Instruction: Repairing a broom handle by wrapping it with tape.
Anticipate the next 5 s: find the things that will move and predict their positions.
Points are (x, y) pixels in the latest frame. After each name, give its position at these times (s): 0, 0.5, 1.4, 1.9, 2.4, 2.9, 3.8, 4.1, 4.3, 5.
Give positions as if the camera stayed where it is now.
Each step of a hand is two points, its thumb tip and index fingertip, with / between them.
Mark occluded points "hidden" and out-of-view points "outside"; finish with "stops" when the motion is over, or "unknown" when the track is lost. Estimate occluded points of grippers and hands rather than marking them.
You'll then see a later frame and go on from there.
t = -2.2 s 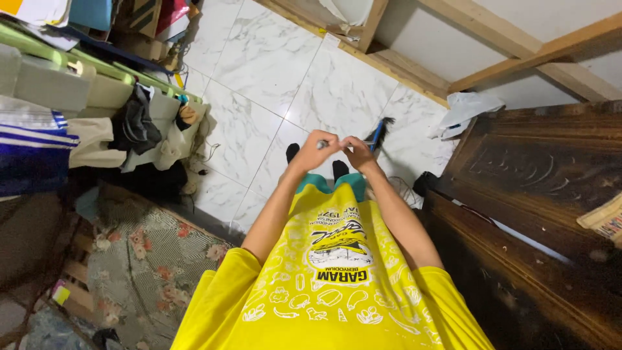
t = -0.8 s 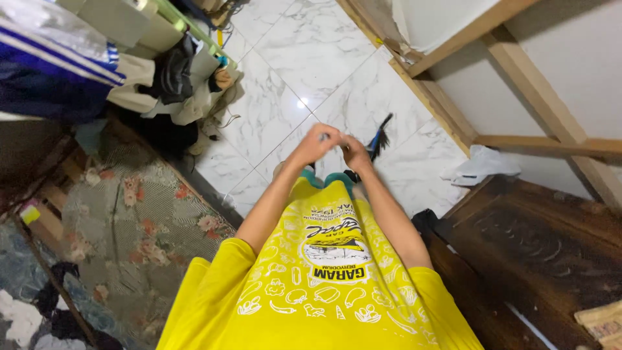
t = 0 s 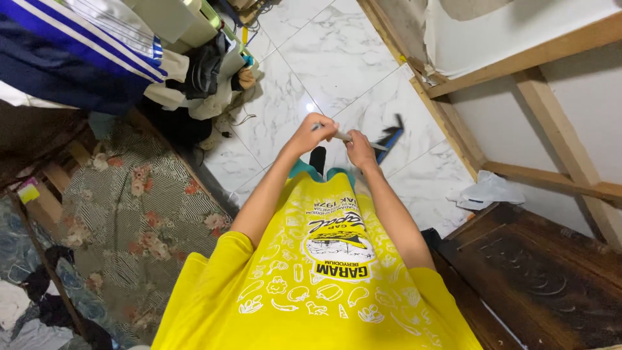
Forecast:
blue broom with grey handle: (379, 146) (362, 131) (324, 120) (350, 153) (329, 102) (325, 70) (320, 38) (333, 51) (323, 28) (346, 15)
left hand: (338, 126)/(331, 139) (330, 132)/(327, 135) (274, 111)/(271, 124) (296, 108)/(291, 122) (266, 68)/(260, 89) (303, 68)/(300, 74) outside/(263, 18) (284, 20)/(277, 36) outside/(286, 6) outside
right hand: (347, 143)/(347, 135) (342, 141)/(335, 135) (300, 126)/(300, 121) (319, 141)/(326, 140) (295, 100)/(303, 98) (307, 79)/(306, 81) (279, 35)/(296, 31) (300, 54)/(309, 46) (298, 33)/(303, 29) (320, 12)/(317, 12)

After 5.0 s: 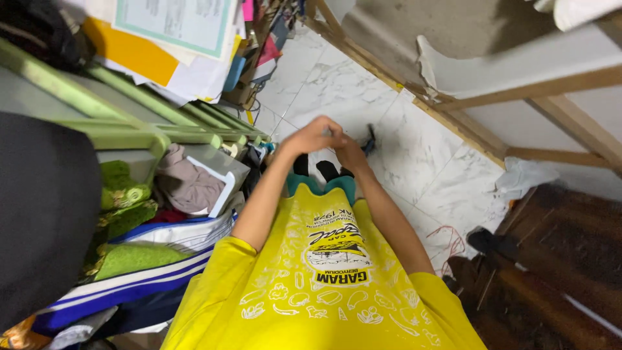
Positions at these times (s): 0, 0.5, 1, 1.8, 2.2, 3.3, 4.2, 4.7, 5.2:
blue broom with grey handle: (364, 146) (412, 168) (437, 191) (425, 182) (417, 206) (453, 243) (483, 271) (487, 267) (479, 229)
tangled red string: (445, 243) (445, 243) (445, 243) (445, 243) (445, 243) (445, 243) (445, 243) (445, 243) outside
left hand: (343, 143)/(332, 145) (403, 157)/(395, 160) (425, 164)/(418, 168) (403, 175)/(389, 177) (392, 192)/(382, 198) (434, 229)/(421, 235) (473, 248)/(463, 251) (476, 237)/(467, 241) (469, 227)/(454, 230)
right hand: (334, 138)/(330, 136) (381, 156)/(377, 158) (404, 170)/(400, 167) (387, 175)/(388, 168) (382, 195)/(388, 186) (408, 225)/(412, 217) (444, 242)/(446, 237) (444, 236)/(449, 233) (433, 214)/(436, 209)

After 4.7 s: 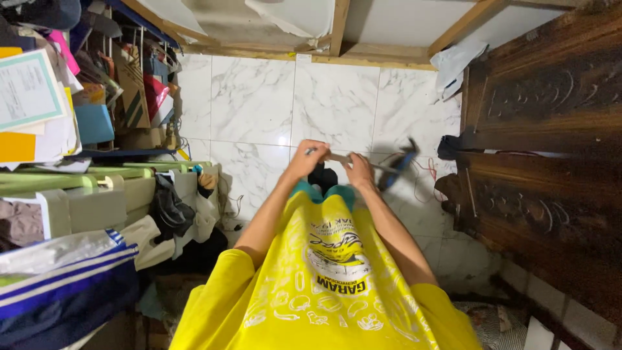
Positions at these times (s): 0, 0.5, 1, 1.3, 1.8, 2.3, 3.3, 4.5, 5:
blue broom with grey handle: (383, 168) (345, 138) (367, 145) (347, 133) (397, 158) (405, 171) (401, 157) (358, 140) (340, 153)
tangled red string: (428, 177) (387, 137) (378, 128) (382, 120) (405, 136) (425, 148) stops
left hand: (327, 147)/(328, 156) (299, 142)/(296, 153) (320, 143)/(317, 154) (298, 137)/(297, 150) (340, 147)/(343, 150) (361, 156)/(362, 160) (347, 140)/(348, 151) (276, 151)/(285, 156) (281, 150)/(284, 163)
right hand: (344, 163)/(349, 157) (316, 149)/(318, 143) (343, 154)/(343, 144) (320, 145)/(321, 141) (365, 159)/(368, 150) (376, 169)/(378, 164) (368, 161)/(370, 153) (322, 154)/(321, 146) (318, 162)/(316, 154)

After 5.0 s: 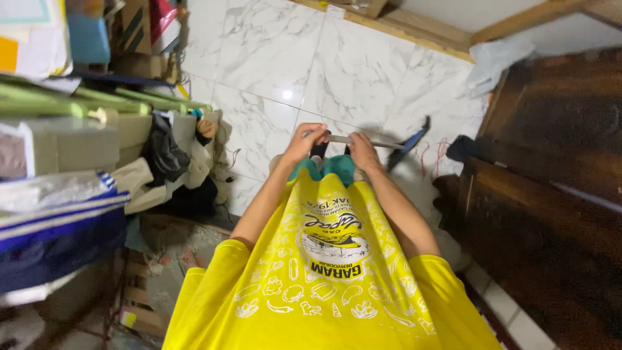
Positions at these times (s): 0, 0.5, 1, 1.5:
blue broom with grey handle: (382, 145) (353, 131) (314, 120) (330, 122)
tangled red string: (432, 158) (432, 158) (432, 158) (354, 115)
left hand: (325, 126)/(323, 141) (290, 136)/(296, 143) (242, 143)/(250, 157) (235, 114)/(239, 137)
right hand: (351, 145)/(351, 135) (326, 140)/(324, 131) (291, 137)/(287, 132) (297, 128)/(296, 122)

